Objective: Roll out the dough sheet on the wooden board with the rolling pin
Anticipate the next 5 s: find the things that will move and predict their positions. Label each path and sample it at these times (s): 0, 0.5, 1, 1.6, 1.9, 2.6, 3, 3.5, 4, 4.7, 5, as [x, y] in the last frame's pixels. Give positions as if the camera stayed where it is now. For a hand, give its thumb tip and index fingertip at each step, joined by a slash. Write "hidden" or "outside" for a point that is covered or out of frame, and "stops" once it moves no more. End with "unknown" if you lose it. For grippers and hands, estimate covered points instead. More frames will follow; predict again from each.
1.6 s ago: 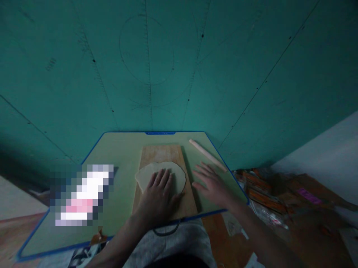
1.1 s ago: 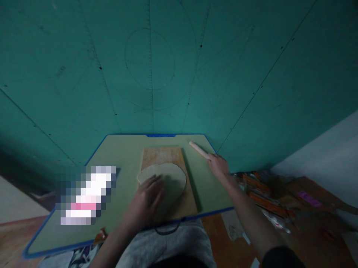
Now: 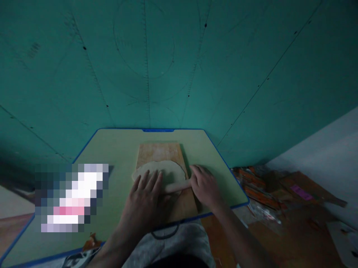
pale dough sheet: [161, 182] [160, 183] [159, 184] [160, 183] [159, 184] [160, 188] [158, 182] [161, 186] [163, 189] [161, 189] [160, 191]
wooden rolling pin: [172, 188] [172, 187] [166, 181] [170, 183] [166, 177] [150, 179] [166, 180] [154, 177] [147, 180] [148, 179] [140, 177]
left hand: [168, 195]/[163, 176] [171, 201]/[170, 181] [158, 199]/[164, 179] [165, 197]/[170, 178] [158, 195]/[165, 176] [146, 195]/[151, 175] [173, 207]/[174, 186] [151, 195]/[159, 174] [146, 186]/[147, 171] [153, 188]/[152, 171] [137, 183]/[135, 174]
right hand: [193, 174]/[188, 166] [187, 166]/[182, 157] [167, 153]/[164, 144] [176, 160]/[171, 150] [169, 148]/[163, 144] [153, 153]/[149, 145] [172, 162]/[165, 154] [155, 154]/[148, 147] [147, 151]/[141, 145] [149, 154]/[141, 149] [139, 149]/[134, 145]

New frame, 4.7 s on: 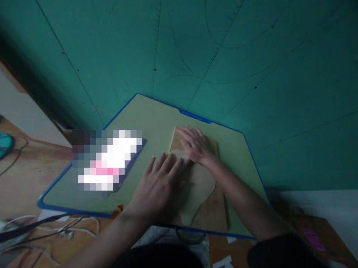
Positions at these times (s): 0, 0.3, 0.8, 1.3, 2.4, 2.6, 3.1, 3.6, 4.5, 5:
pale dough sheet: [189, 183] [185, 184] [185, 177] [182, 173] [195, 181] [191, 180] [188, 178] [189, 179] [190, 179] [195, 173]
wooden rolling pin: [180, 168] [179, 162] [212, 199] [264, 196] [273, 191] [268, 189] [265, 194] [299, 207] stops
left hand: [182, 180]/[184, 161] [168, 169]/[165, 156] [164, 156]/[162, 150] [170, 151]/[161, 155] [185, 192]/[186, 172] [180, 219]/[185, 191] [157, 182]/[149, 180] [161, 180]/[155, 191] [161, 185]/[157, 196] [160, 187]/[157, 195]
right hand: [183, 140]/[175, 130] [174, 130]/[168, 123] [195, 176]/[198, 164] [234, 183]/[232, 180] [248, 188]/[244, 183] [248, 189]/[244, 183] [243, 186]/[241, 184] [208, 174]/[209, 172] [204, 161]/[207, 166] [221, 149]/[224, 149]

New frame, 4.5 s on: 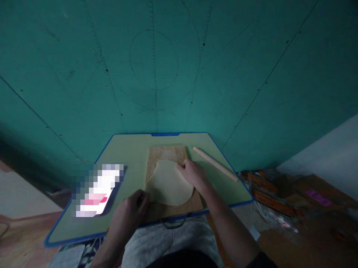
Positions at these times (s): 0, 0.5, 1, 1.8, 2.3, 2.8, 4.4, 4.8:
pale dough sheet: [170, 183] [172, 177] [172, 178] [169, 178] stops
wooden rolling pin: [215, 164] [215, 164] [215, 156] [215, 156] [173, 171] [160, 153] hidden hidden
left hand: [146, 195]/[145, 206] [145, 198]/[146, 206] [167, 159]/[166, 159] [156, 157]/[156, 159] [168, 199]/[170, 187] [167, 200]/[170, 189] [171, 201]/[172, 186] [159, 189]/[162, 174]
right hand: [177, 165]/[183, 168] [188, 152]/[192, 151] [210, 157]/[212, 158] [209, 158]/[209, 158] [168, 177]/[168, 174] [160, 158]/[160, 156] unknown

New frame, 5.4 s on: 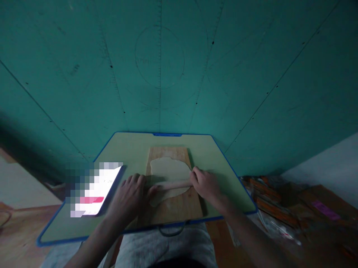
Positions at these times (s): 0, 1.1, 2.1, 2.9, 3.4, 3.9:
wooden rolling pin: [169, 185] [168, 176] [168, 164] [169, 163] [170, 185] [171, 178]
left hand: [152, 186]/[145, 187] [163, 169]/[155, 164] [162, 151]/[156, 151] [163, 151]/[156, 146] [172, 201]/[167, 182] [174, 191]/[167, 172]
right hand: [191, 172]/[192, 176] [185, 160]/[183, 154] [182, 148]/[182, 146] [180, 150]/[180, 147] [188, 187]/[190, 174] [182, 178]/[185, 163]

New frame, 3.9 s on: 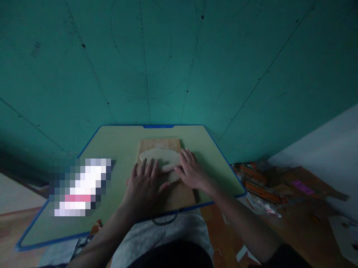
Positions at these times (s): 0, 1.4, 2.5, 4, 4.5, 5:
wooden rolling pin: [164, 170] [165, 176] [164, 170] [167, 179] [165, 177] [171, 195]
left hand: [168, 182]/[159, 164] [166, 179]/[156, 164] [166, 171]/[160, 157] [172, 205]/[166, 178] [169, 196]/[162, 171] [188, 233]/[178, 200]
right hand: [175, 169]/[178, 154] [183, 165]/[181, 155] [176, 154]/[174, 145] [178, 162]/[177, 153] [167, 153]/[166, 148] [181, 172]/[176, 160]

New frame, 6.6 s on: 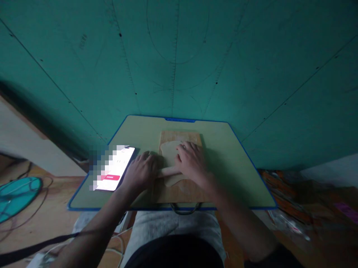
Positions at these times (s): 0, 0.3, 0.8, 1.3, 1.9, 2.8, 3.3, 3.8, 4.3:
wooden rolling pin: [169, 171] [168, 176] [169, 183] [170, 188] [175, 191] [185, 188] [188, 194] [186, 194] [169, 198]
left hand: [155, 161]/[156, 161] [157, 170]/[157, 159] [164, 183]/[158, 165] [165, 196]/[162, 173] [168, 210]/[165, 186] [180, 229]/[193, 210] [200, 245]/[206, 245] [201, 247]/[203, 253] [173, 247]/[177, 260]
right hand: [179, 154]/[177, 152] [177, 162]/[175, 152] [177, 174]/[175, 160] [179, 184]/[177, 166] [184, 195]/[179, 176] [176, 150]/[170, 149] [177, 161]/[166, 154] [173, 157]/[163, 149] [158, 158]/[151, 146]

